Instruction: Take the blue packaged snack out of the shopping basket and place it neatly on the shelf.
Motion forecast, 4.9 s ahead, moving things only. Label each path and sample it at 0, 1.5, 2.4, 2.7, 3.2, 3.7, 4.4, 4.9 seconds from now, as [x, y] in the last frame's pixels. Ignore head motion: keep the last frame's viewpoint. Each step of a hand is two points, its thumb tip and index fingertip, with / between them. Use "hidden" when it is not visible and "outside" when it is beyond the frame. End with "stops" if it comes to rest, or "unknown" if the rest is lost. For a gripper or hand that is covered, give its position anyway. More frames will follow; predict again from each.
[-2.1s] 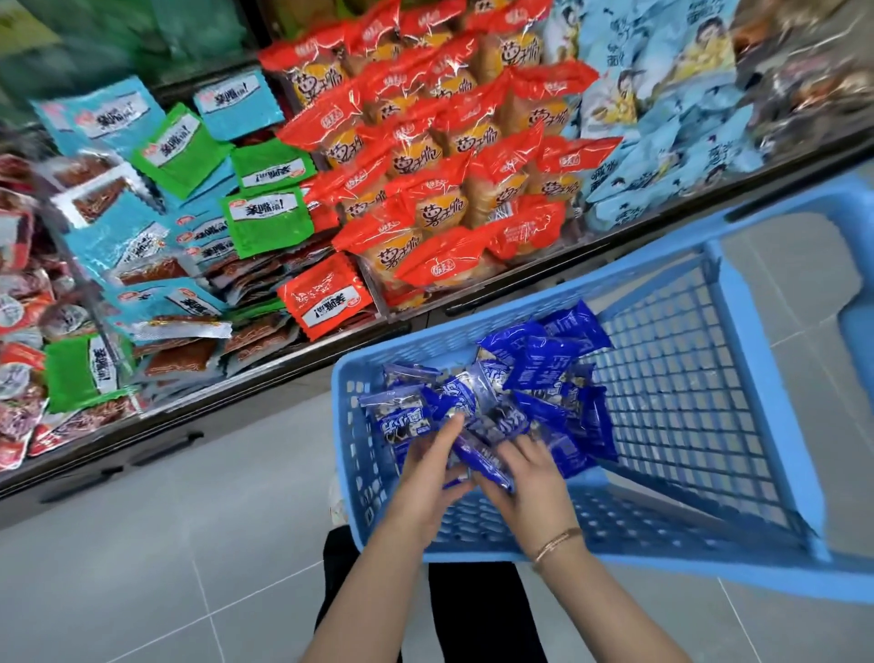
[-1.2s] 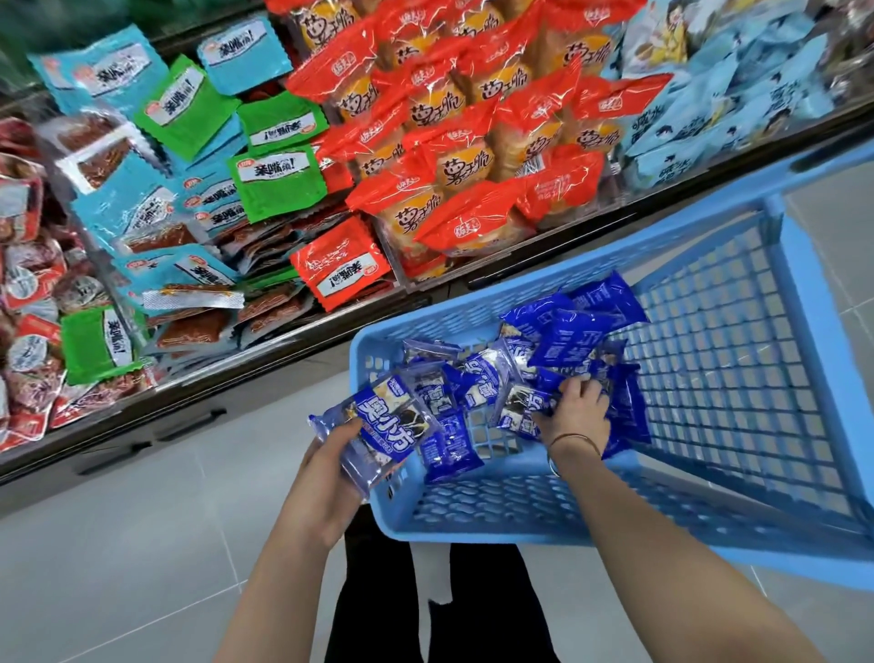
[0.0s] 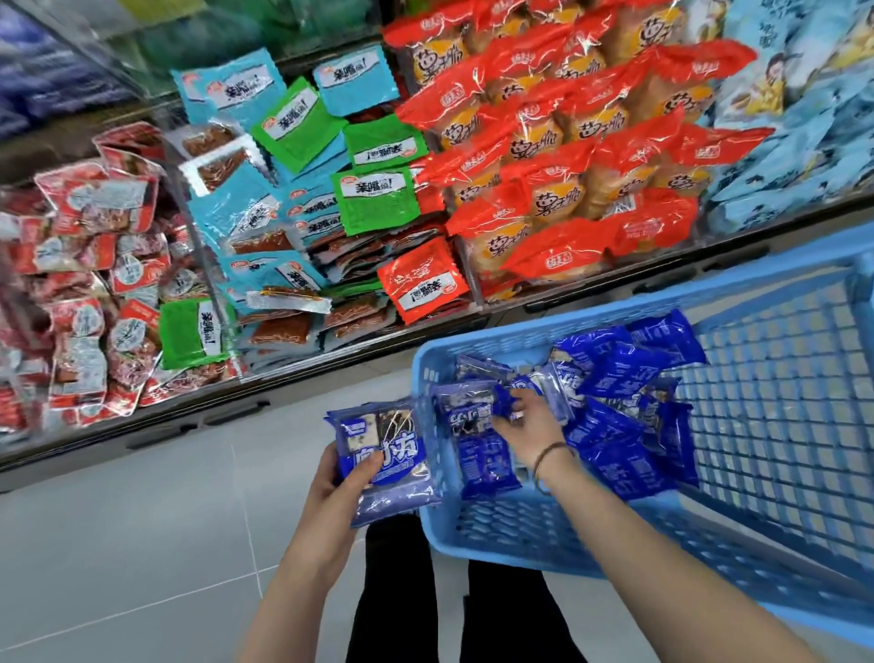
blue snack packet: [378, 455] [306, 496] outside outside outside outside outside outside
blue snack packet: [384, 461] [323, 488] outside outside outside outside outside outside
blue snack packet: [541, 391] [558, 423] [49, 406] outside outside outside outside outside
left hand: [380, 458]/[375, 434] [316, 487]/[310, 466] outside outside outside outside outside outside
right hand: [489, 421]/[506, 397] [567, 424]/[566, 398] [148, 336]/[114, 360] outside outside outside outside outside

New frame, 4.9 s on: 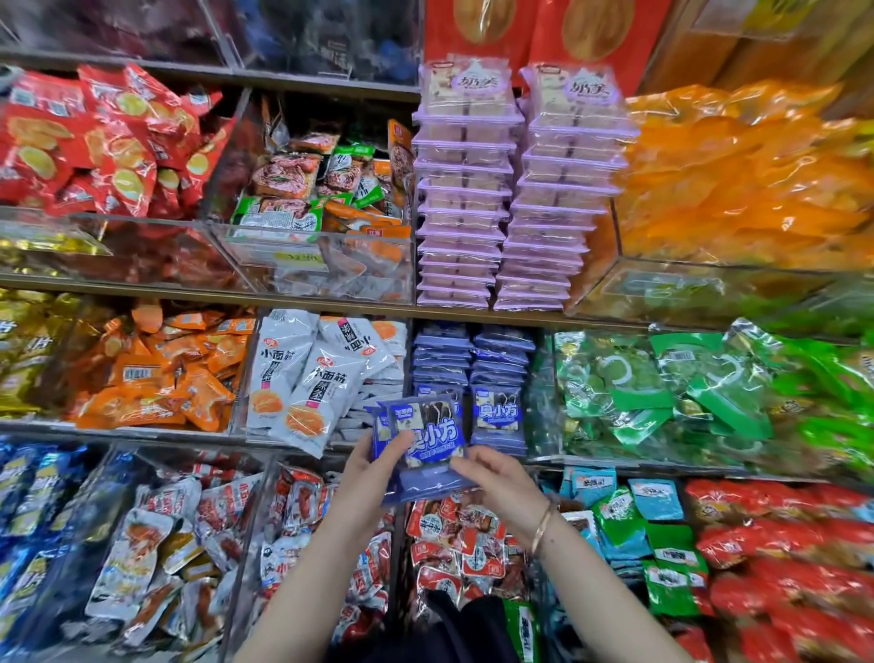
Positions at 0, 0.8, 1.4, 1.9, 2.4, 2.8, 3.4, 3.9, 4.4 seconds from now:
blue snack packet: [412, 448] [446, 343] [437, 340] [443, 334] [443, 334] [443, 334] hidden hidden hidden
blue snack packet: [429, 446] [395, 452] [391, 449] [429, 433] [504, 356] [505, 344] [510, 338] stops
left hand: [414, 431]/[402, 423] [379, 436]/[365, 423] [377, 434]/[374, 425] [415, 421]/[421, 417] [408, 424]/[394, 426] [406, 420]/[396, 423] [410, 475]/[398, 455] outside outside
right hand: [446, 460]/[447, 471] [460, 349]/[461, 353] [455, 335]/[455, 344] [442, 459]/[438, 461] [511, 369]/[502, 372] [516, 335]/[511, 334] [501, 427]/[492, 430] outside outside

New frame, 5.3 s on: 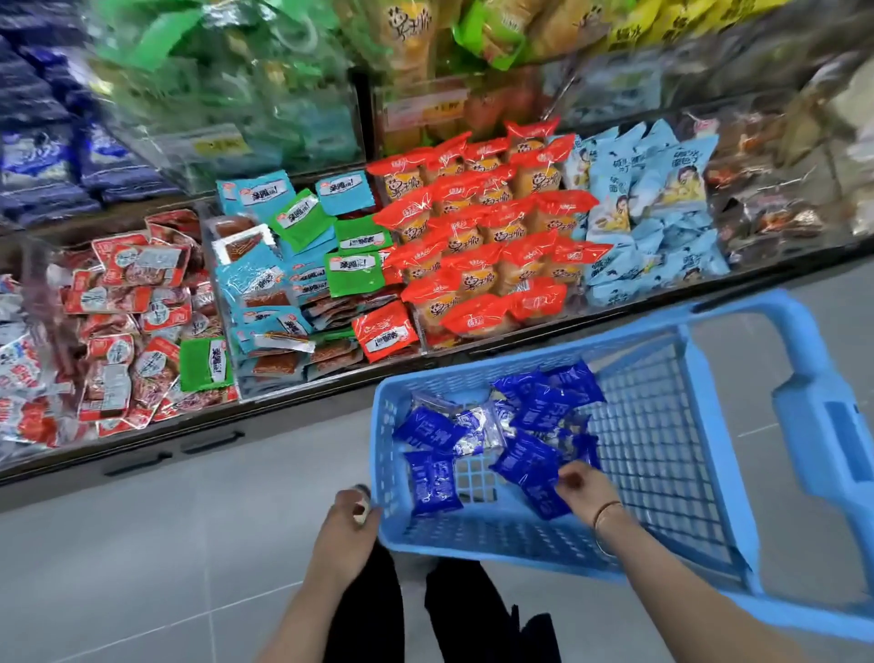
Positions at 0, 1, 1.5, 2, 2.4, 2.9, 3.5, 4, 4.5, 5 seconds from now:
blue snack packet: [527, 462] [502, 465] [422, 442] [424, 447] [423, 457] [422, 483] [397, 457] [352, 469] [354, 477] [234, 579]
blue snack packet: [549, 495] [549, 495] [455, 476] [445, 455] [446, 497] [465, 446] [398, 444] [350, 459] [351, 469] [214, 584]
blue snack packet: hidden hidden hidden hidden hidden hidden [469, 419] [477, 430] [499, 452] [529, 461]
left hand: [376, 510]/[365, 505] [384, 463]/[368, 444] [418, 455]/[416, 437] [440, 441]/[428, 429] [447, 459]/[435, 433] [403, 414]/[427, 417] [413, 457]/[396, 431] [365, 466]/[351, 442] [368, 471]/[347, 453] [248, 572]/[230, 541]
right hand: [558, 489]/[556, 482] [516, 482]/[517, 457] [488, 464]/[487, 439] [448, 488]/[449, 492] [459, 469]/[463, 424] [473, 438]/[477, 426] [430, 457]/[433, 465] [477, 431]/[482, 439] [508, 455]/[508, 465] [538, 465]/[541, 474]

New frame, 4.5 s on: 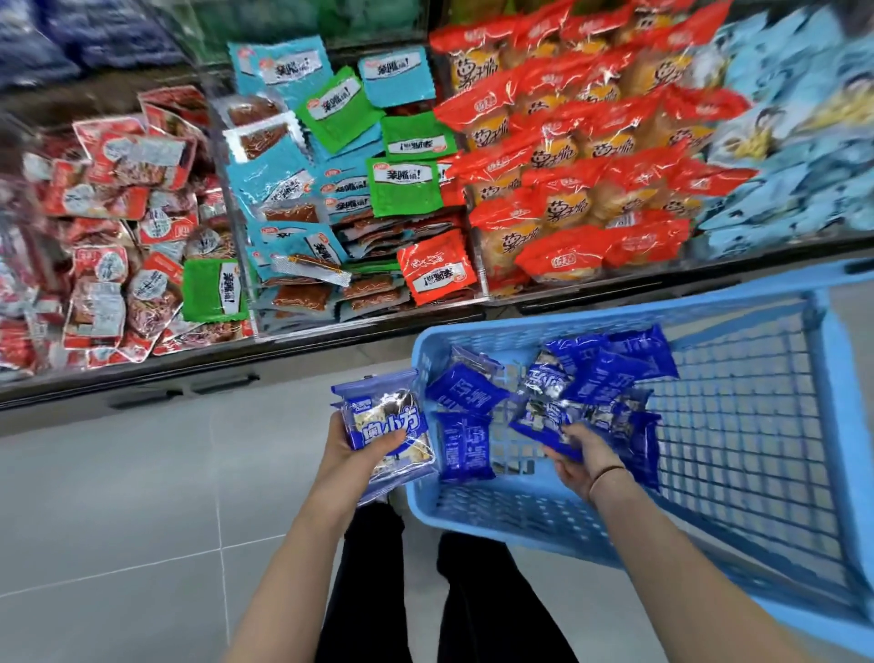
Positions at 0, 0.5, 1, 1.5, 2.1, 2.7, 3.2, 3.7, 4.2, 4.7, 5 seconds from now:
blue snack packet: [386, 440] [214, 615] outside outside outside outside outside outside outside outside outside
blue snack packet: [385, 431] [236, 547] outside outside outside outside outside outside outside outside outside
blue snack packet: [550, 424] [617, 442] [430, 462] [149, 315] outside outside outside outside stops
left hand: [404, 435]/[379, 411] [263, 556]/[240, 513] outside outside outside outside outside outside outside outside outside
right hand: [559, 428]/[559, 439] [627, 450]/[631, 462] [434, 481]/[427, 489] [205, 327]/[164, 354] outside outside outside outside outside outside outside

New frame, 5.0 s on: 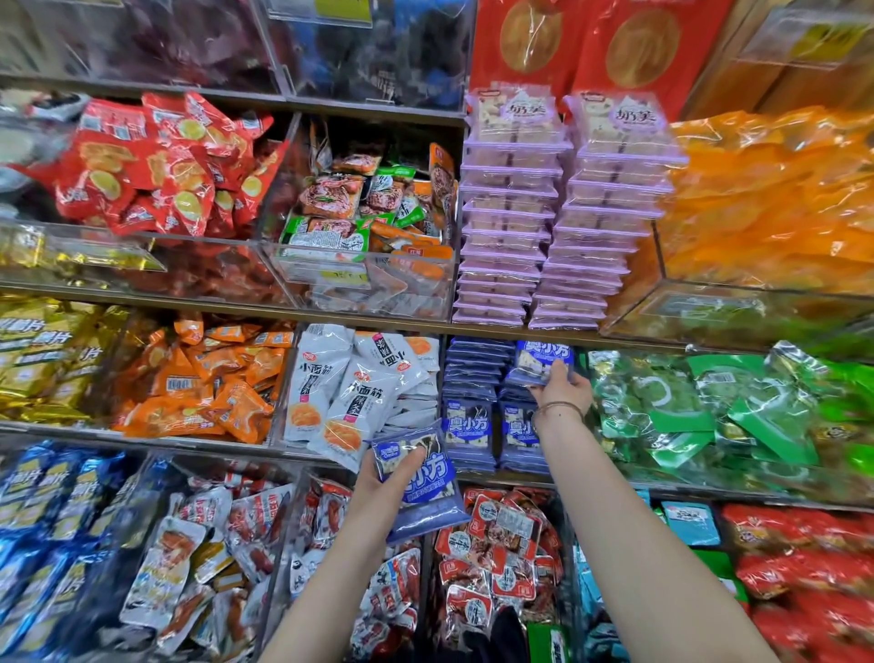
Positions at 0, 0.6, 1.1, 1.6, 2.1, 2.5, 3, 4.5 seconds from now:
blue snack packet: [421, 483] [408, 484] [398, 486] [470, 475] [529, 434] stops
blue snack packet: [541, 365] [500, 424] [469, 421] stops
left hand: [422, 445]/[385, 426] [406, 448]/[365, 435] [377, 453]/[357, 444] [445, 440]/[436, 434] [440, 461]/[426, 449] [442, 464]/[428, 451] [426, 539]/[433, 534] outside
right hand: [558, 364]/[560, 372] [515, 438]/[523, 439] [480, 436]/[503, 413] [488, 503]/[480, 500] [539, 447]/[534, 454] [539, 441]/[534, 449] [561, 526]/[551, 529] outside

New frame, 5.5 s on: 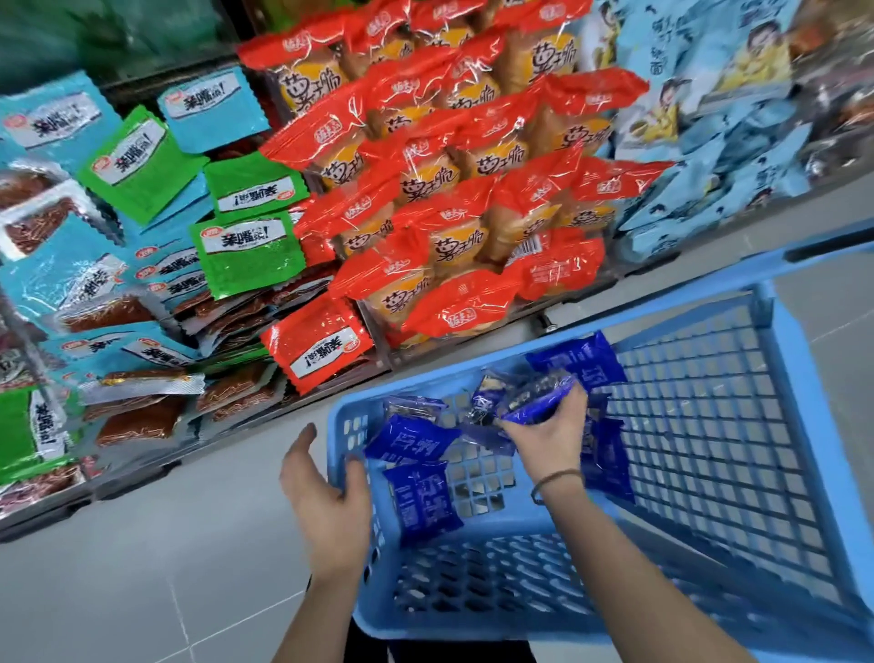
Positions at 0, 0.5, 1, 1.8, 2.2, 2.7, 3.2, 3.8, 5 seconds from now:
bunch of blue snack packets: [537, 398] [553, 458] [534, 472] [511, 470] [477, 517] [344, 511] [308, 516] [339, 529] [284, 538]
blue snack packet: [411, 440] [411, 440] [411, 440] [411, 440] [411, 440] [411, 440] [419, 442] [392, 511] [305, 550]
left hand: [344, 453]/[314, 429] [486, 462]/[488, 459] [475, 459]/[479, 458] [444, 417]/[428, 425] [447, 423]/[452, 430] [359, 506]/[348, 465] [326, 497]/[308, 470] [387, 500]/[371, 457] [304, 550]/[314, 500]
right hand: [496, 414]/[551, 374] [576, 488]/[553, 442] [560, 501]/[544, 421] [549, 469]/[545, 442] [486, 547]/[485, 486] [455, 442]/[453, 435] [430, 483]/[444, 472] [412, 533]/[425, 502] [415, 434]/[439, 421]

